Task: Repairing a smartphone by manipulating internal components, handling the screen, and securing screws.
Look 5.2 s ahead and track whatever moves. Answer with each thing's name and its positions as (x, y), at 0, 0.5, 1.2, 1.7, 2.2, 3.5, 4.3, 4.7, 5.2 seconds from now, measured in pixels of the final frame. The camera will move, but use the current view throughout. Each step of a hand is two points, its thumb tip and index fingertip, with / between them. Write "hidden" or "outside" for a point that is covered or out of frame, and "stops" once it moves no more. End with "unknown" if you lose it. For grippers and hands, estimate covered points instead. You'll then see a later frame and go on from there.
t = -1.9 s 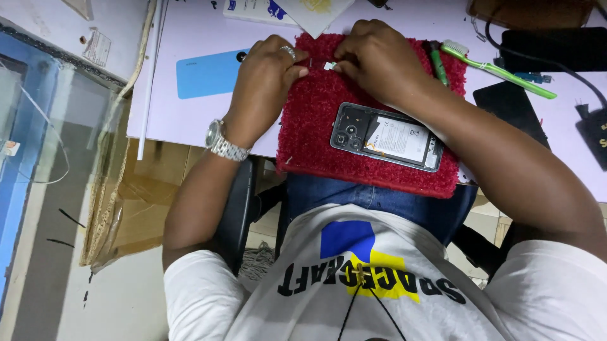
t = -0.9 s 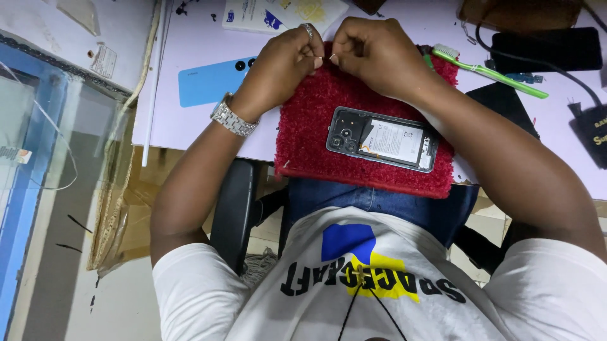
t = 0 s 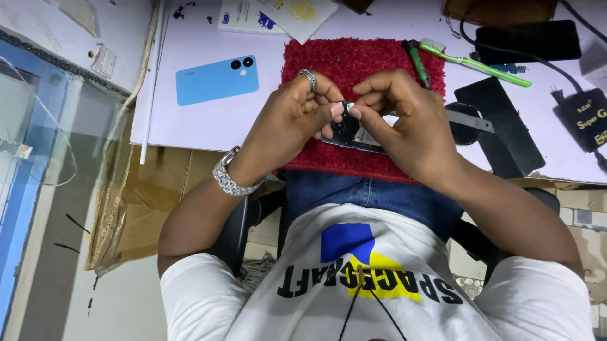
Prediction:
smartphone with exposed battery: (370, 134) (370, 134) (370, 134) (372, 130) (372, 129) (398, 127) (392, 125) stops
SIM tray with white card: (346, 108) (351, 109) (348, 108) (336, 110) (323, 108) (343, 99) stops
left hand: (343, 107)/(341, 104) (353, 113)/(349, 113) (339, 114)/(343, 101) (323, 110)/(327, 108) (309, 110)/(311, 107) (327, 98)/(331, 97) (333, 97)/(339, 94) stops
right hand: (353, 114)/(360, 92) (356, 114)/(358, 96) (359, 112)/(362, 104) (359, 152)/(370, 115) (371, 158)/(375, 102) (418, 126)/(397, 104) (408, 126)/(394, 102) (406, 127)/(394, 103) (402, 130)/(392, 105)

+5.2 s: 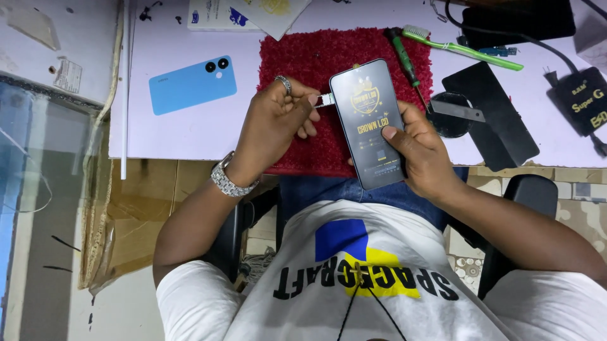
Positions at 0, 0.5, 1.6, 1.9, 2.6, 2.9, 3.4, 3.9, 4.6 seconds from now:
smartphone with exposed battery: (370, 124) (369, 124) (367, 126) (367, 127) (370, 137) (366, 141) (363, 145) stops
SIM tray with white card: (325, 100) (326, 100) (328, 103) (329, 103) (328, 118) hidden hidden hidden hidden
left hand: (311, 101)/(318, 99) (311, 101)/(319, 98) (317, 101)/(324, 98) (318, 101)/(326, 97) (324, 117)/(332, 84) (323, 125)/(331, 85) (327, 124)/(328, 91) (330, 131)/(333, 89) (323, 123)/(330, 91)
right hand: (382, 132)/(371, 105) (380, 136)/(372, 107) (384, 134)/(379, 109) (378, 137)/(371, 111) (386, 142)/(368, 113) (385, 148)/(367, 112) (377, 151)/(374, 87) stops

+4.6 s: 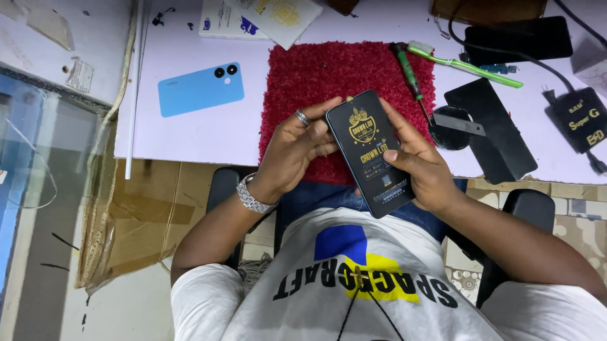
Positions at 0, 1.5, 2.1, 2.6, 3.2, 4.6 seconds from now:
smartphone with exposed battery: (371, 153) (372, 155) (364, 151) (357, 156) (356, 160) (365, 147)
left hand: (330, 129)/(337, 99) (336, 138)/(336, 103) (336, 135)/(336, 94) (334, 128)/(340, 112) (326, 127)/(338, 117) (330, 146)/(336, 124)
right hand: (385, 161)/(380, 100) (385, 161)/(379, 102) (383, 156)/(391, 101) (375, 166)/(379, 118) (374, 169)/(373, 125) (375, 148)/(360, 137)

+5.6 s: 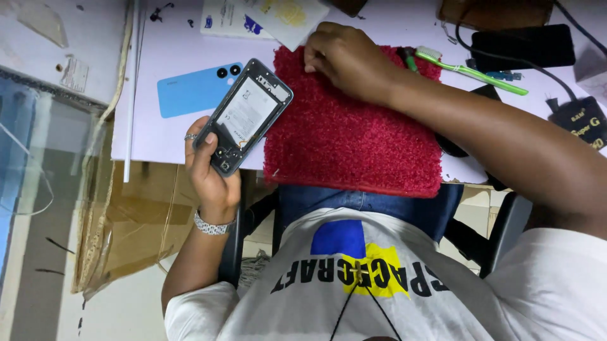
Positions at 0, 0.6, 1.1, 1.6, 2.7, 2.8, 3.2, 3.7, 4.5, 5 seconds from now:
smartphone with exposed battery: (243, 117) (240, 112) (241, 111) (242, 110) (251, 114) (265, 122) (328, 145) (351, 141) stops
tiny dark screw: hidden hidden (324, 90) (352, 92) hidden hidden hidden hidden hidden hidden
left hand: (213, 136)/(208, 121) (211, 134)/(206, 119) (212, 133)/(207, 118) (214, 131)/(207, 117) (221, 130)/(213, 119) (233, 135)/(227, 121) (298, 136)/(293, 117) (324, 130)/(321, 111) (324, 128)/(323, 111) (320, 124)/(323, 109)
right hand: (309, 66)/(310, 72) (304, 69)/(299, 64) (325, 94)/(323, 94) (352, 92)/(346, 89) unknown

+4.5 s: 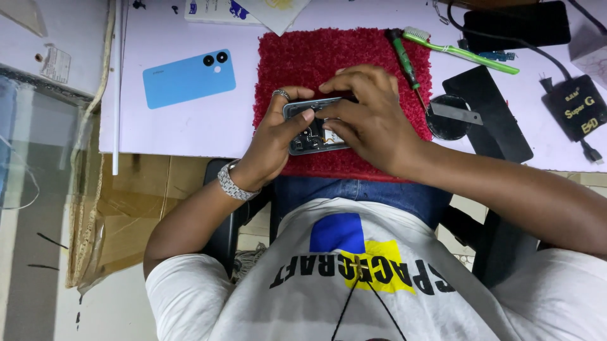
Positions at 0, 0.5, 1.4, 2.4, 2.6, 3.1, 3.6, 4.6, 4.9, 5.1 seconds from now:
left hand: (310, 113)/(309, 96) (306, 109)/(309, 94) (305, 105)/(309, 92) (306, 106)/(309, 92) (301, 101)/(310, 93) (323, 121)/(311, 96) stops
right hand: (322, 124)/(318, 113) (315, 136)/(315, 118) (311, 133)/(316, 118) (315, 128)/(322, 130) (320, 129)/(329, 127) (335, 134)/(338, 134) (337, 129)/(333, 114) (328, 98)/(326, 93) (371, 66)/(366, 79) (389, 44)/(386, 13)

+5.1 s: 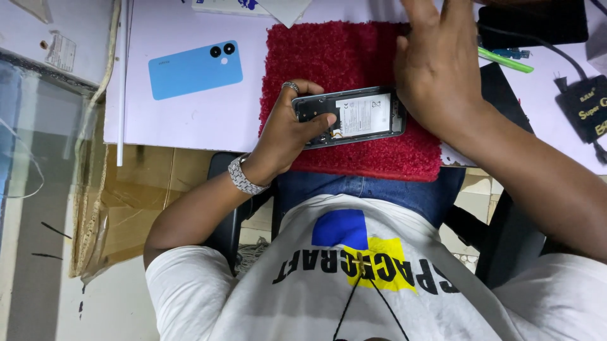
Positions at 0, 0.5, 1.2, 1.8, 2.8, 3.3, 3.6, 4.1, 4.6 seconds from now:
smartphone with exposed battery: (348, 117) (347, 116) (347, 117) (348, 115) (350, 121) (350, 123) (348, 126) (349, 127) (355, 131)
blue phone back cover: (195, 70) (195, 70) (195, 70) (195, 70) (195, 70) (195, 70) (195, 70) (197, 71) (244, 89)
left hand: (334, 119)/(320, 92) (331, 114)/(318, 92) (322, 110)/(317, 89) (321, 107)/(318, 88) (320, 109)/(315, 86) (292, 99)/(272, 64) (242, 80)/(220, 53) (233, 88)/(216, 46) (209, 83)/(200, 66)
right hand: (404, 39)/(403, 6) (347, 115)/(338, 105) (347, 139)/(342, 118) (343, 162)/(341, 141) (353, 153)/(351, 78) (349, 153)/(353, 99) (351, 161)/(355, 110) (351, 163)/(356, 103) (337, 165)/(339, 125)

